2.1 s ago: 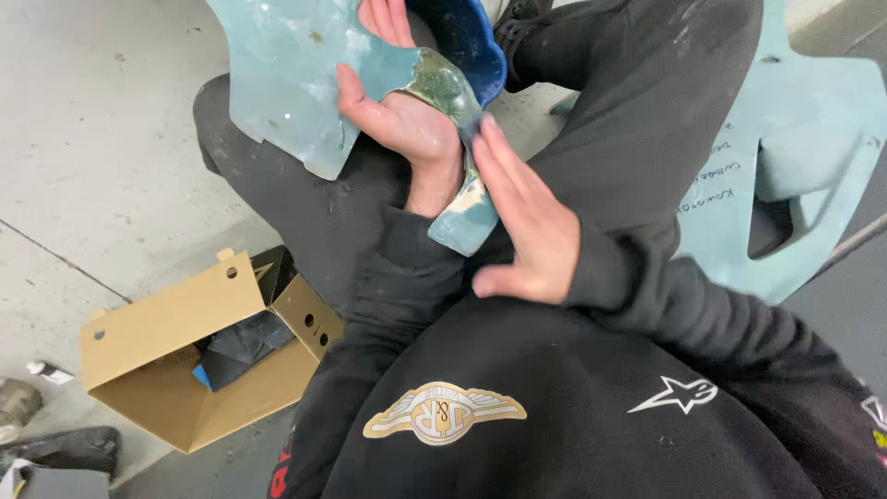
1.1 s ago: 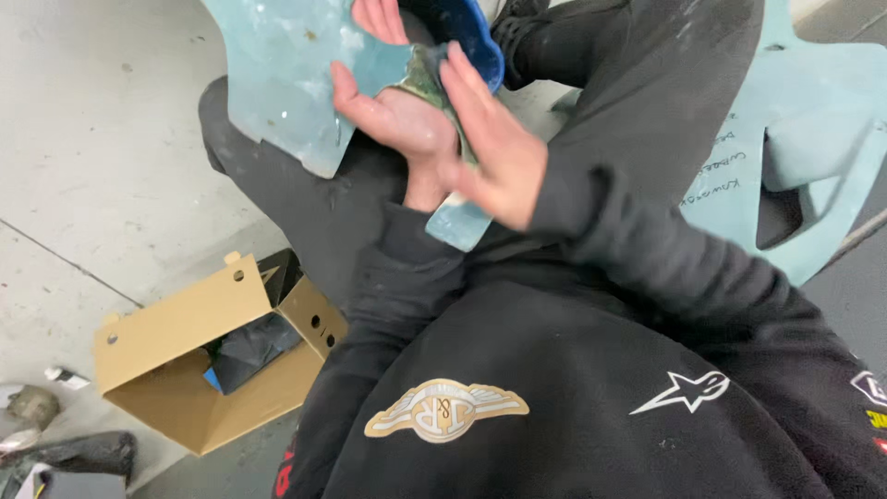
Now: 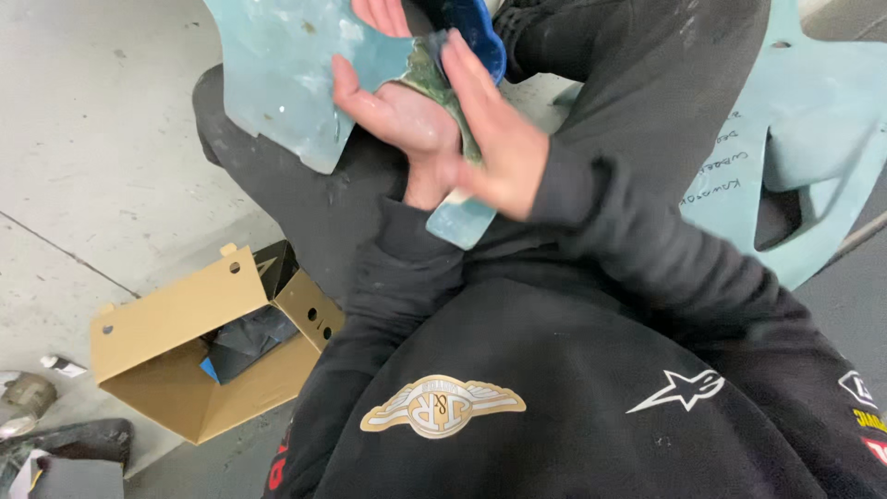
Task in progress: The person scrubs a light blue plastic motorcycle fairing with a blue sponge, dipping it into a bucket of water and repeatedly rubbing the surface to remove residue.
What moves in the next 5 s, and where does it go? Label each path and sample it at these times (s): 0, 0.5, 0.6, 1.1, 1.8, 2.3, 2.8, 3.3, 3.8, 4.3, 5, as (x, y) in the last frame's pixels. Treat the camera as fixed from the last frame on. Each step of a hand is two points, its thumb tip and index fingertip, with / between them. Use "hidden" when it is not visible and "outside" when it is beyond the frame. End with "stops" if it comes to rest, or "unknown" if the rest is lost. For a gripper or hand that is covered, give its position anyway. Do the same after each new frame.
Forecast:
light blue fairing with green patched arm: (309, 61) (304, 66) (316, 69) (314, 62) (306, 67) (317, 55) (316, 35) outside outside (294, 65) (303, 77)
black and blue sanding sponge: (438, 49) (463, 132) (458, 104) (431, 50) (503, 182) (506, 61) (426, 67) (424, 98) (415, 113) (406, 57) (445, 30)
left hand: (343, 62)/outside (341, 77)/(351, 4) (349, 71)/outside (347, 62)/outside (334, 69)/outside (345, 65)/outside (356, 58)/outside (328, 48)/outside (326, 58)/(361, 13) (310, 91)/(363, 33) (349, 38)/(382, 11)
right hand: (448, 173)/(450, 55) (471, 283)/(470, 139) (460, 260)/(469, 115) (438, 175)/(444, 54) (483, 219)/(488, 151) (532, 43)/(522, 26) (426, 68)/(433, 65) (407, 73)/(406, 67) (392, 86)/(388, 89) (403, 59)/(425, 41) (440, 63)/(440, 46)

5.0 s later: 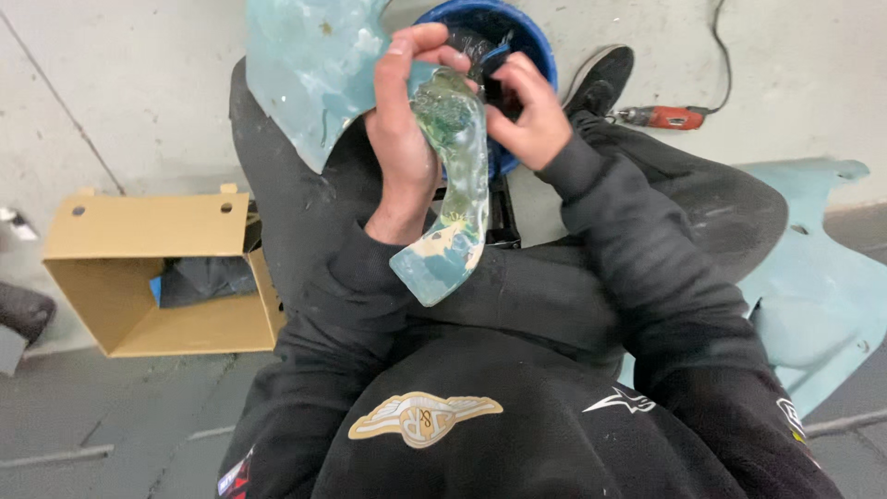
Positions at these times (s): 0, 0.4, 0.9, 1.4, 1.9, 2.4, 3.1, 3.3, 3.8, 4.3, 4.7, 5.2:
light blue fairing with green patched arm: (340, 62) (342, 67) (345, 72) (365, 65) (345, 71) (359, 76) (357, 67) (357, 64) (367, 51) (367, 59) (352, 81) (338, 90)
black and blue sanding sponge: (499, 78) (493, 145) (487, 135) (530, 60) (527, 203) (524, 190) (572, 159) (556, 130) (551, 131) (549, 129) (535, 202) (539, 198)
left hand: (397, 48)/(441, 37) (398, 43)/(449, 34) (404, 54)/(458, 48) (428, 54)/(473, 49) (413, 53)/(457, 44) (419, 59)/(468, 49) (414, 47)/(466, 40) (416, 48)/(467, 38) (427, 33)/(475, 36) (439, 42)/(491, 61) (431, 68)/(482, 64) (448, 77)/(413, 123)
right hand: (482, 105)/(488, 89) (464, 254)/(513, 153) (456, 205)/(519, 137) (528, 40)/outside (512, 200)/(464, 167) (520, 198)/(487, 144) (550, 155)/(525, 109) (530, 131)/(525, 99) (575, 143)/(534, 104) (512, 178)/(535, 113) (489, 232)/(526, 167) (497, 223)/(527, 183)

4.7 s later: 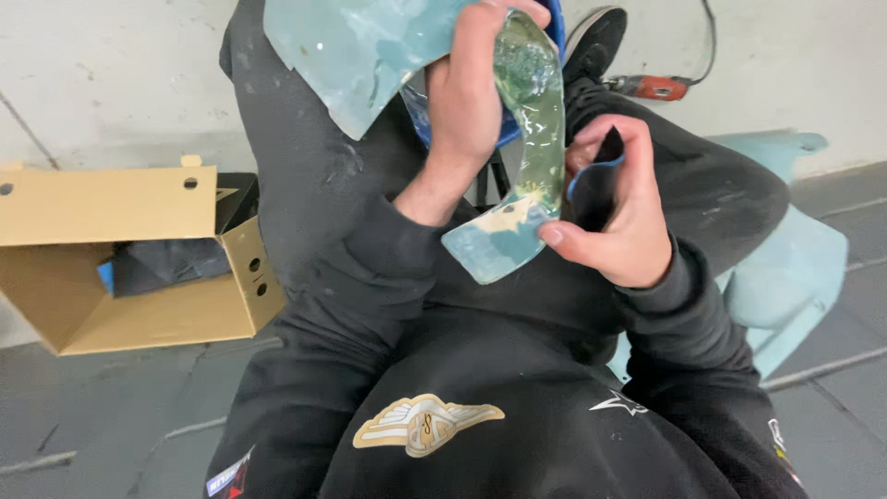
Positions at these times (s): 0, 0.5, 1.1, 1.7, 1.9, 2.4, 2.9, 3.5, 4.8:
light blue fairing with green patched arm: (388, 42) (370, 53) (361, 68) (377, 62) (376, 61) (375, 58) (397, 48) (391, 33) (402, 9)
black and blue sanding sponge: (596, 186) (593, 181) (583, 202) (577, 221) (575, 217) (570, 244) (572, 210) (545, 193) (516, 172)
left hand: (488, 29)/(541, 27) (513, 41)/(460, 95) (531, 224)/(505, 214) (528, 206)/(465, 236) (533, 179)/(459, 230) (546, 119)/(477, 165) (553, 117)/(553, 136) (480, 27)/outside (468, 18)/outside
right hand: (545, 220)/(583, 147) (549, 209)/(572, 163) (624, 188)/(574, 161) (587, 205)/(558, 196) (582, 198)/(559, 205) (538, 234)/(554, 260) (549, 189)/(555, 205) (532, 193)/(542, 168) (474, 279)/(522, 165)

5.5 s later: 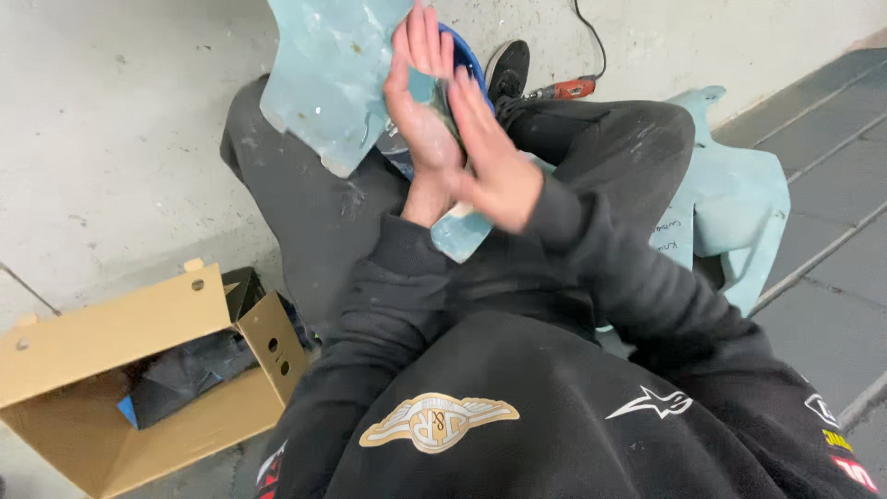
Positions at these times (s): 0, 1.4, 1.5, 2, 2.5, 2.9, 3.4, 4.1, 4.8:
light blue fairing with green patched arm: (346, 72) (353, 82) (353, 83) (352, 86) (360, 96) (364, 94) stops
black and blue sanding sponge: (449, 97) (518, 180) (518, 180) (521, 184) (525, 168) (535, 187) (535, 205) (536, 208) (533, 220)
left hand: (399, 61)/(406, 13) (411, 68)/(415, 19) (411, 69)/(413, 19) (411, 70)/(413, 20) (423, 68)/(454, 68) (425, 70)/(452, 76) (433, 61)/(447, 80) (435, 64)/(451, 82) (432, 64)/(454, 80)
right hand: (444, 172)/(453, 87) (507, 176)/(514, 158) (509, 172)/(520, 152) (491, 184)/(506, 158) (489, 156)/(522, 163) (473, 157)/(540, 145) (480, 167)/(529, 172) (484, 168)/(535, 166) (483, 181)/(510, 198)

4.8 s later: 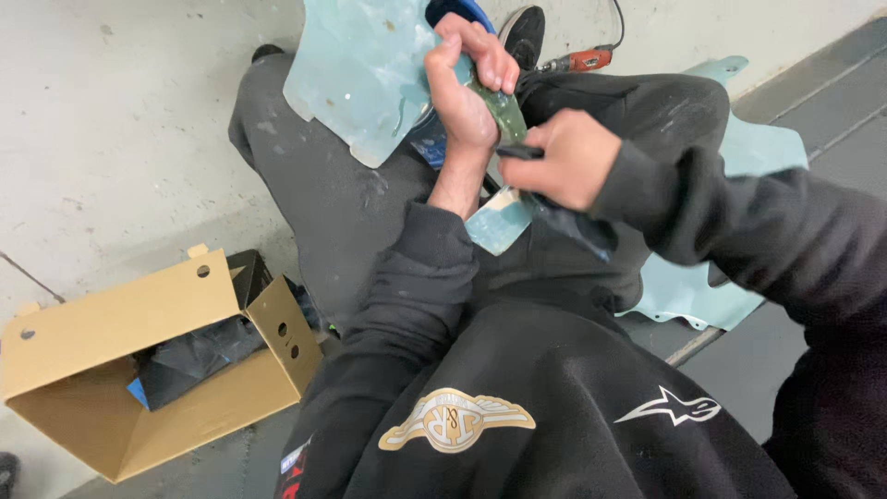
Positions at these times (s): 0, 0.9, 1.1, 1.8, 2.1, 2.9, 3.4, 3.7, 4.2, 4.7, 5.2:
light blue fairing with green patched arm: (383, 67) (382, 62) (384, 62) (383, 49) (382, 52) (376, 50) (379, 52) (376, 45) (380, 46) stops
black and blue sanding sponge: (557, 211) (558, 208) (559, 209) (528, 176) (522, 170) (515, 191) (503, 166) (519, 225) (520, 226) (513, 180) (510, 202)
left hand: (456, 39)/(479, 57) (459, 34)/(482, 54) (457, 34)/(482, 54) (446, 37)/(491, 13) (447, 34)/outside (449, 38)/(496, 8) (445, 42)/(496, 16) (444, 42)/(497, 21) (445, 45)/(491, 39) (447, 48)/(489, 53) (437, 46)/(499, 15)
right hand: (505, 168)/(533, 186) (505, 157)/(542, 175) (503, 163)/(549, 169) (524, 149)/(510, 133) (516, 75)/(517, 57) (507, 121)/(519, 70) (496, 90)/(509, 43) (519, 162)/(521, 118) (519, 160)/(514, 117) (502, 96)/(499, 70) (503, 119)/(491, 93)

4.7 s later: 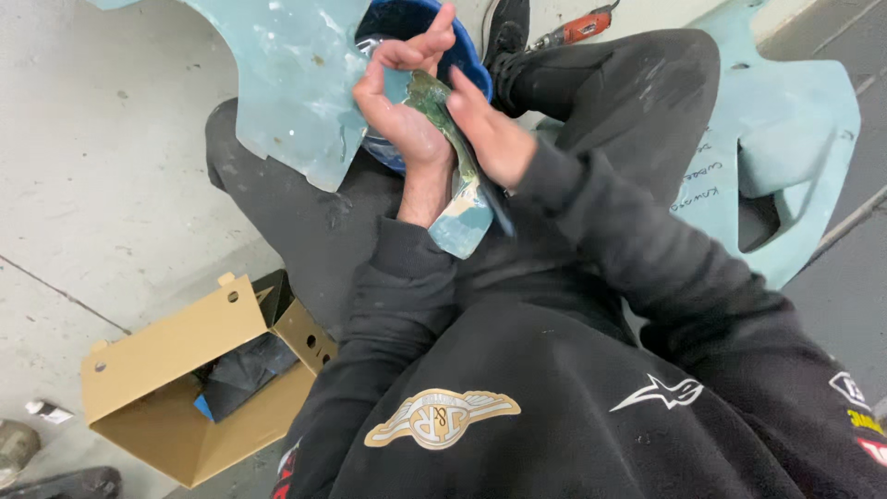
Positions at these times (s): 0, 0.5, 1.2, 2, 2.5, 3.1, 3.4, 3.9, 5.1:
black and blue sanding sponge: (485, 180) (486, 202) (470, 159) (483, 179) (473, 145) (479, 180) (471, 144) (482, 196) (469, 174)
left hand: (376, 71)/(419, 67) (366, 71)/(416, 30) (372, 69)/(419, 30) (379, 70)/(414, 18) (382, 75)/(423, 36) (381, 72)/(422, 61) (379, 59)/(429, 47) (379, 75)/(407, 84) (376, 74)/(413, 24)
right hand: (453, 101)/(456, 72) (459, 123)/(453, 97) (448, 79)/(427, 53) (465, 101)/(460, 78) (439, 66)/(426, 36) (461, 108)/(441, 85) (441, 63)/(428, 38) (461, 118)/(448, 93) (443, 122)/(435, 81)

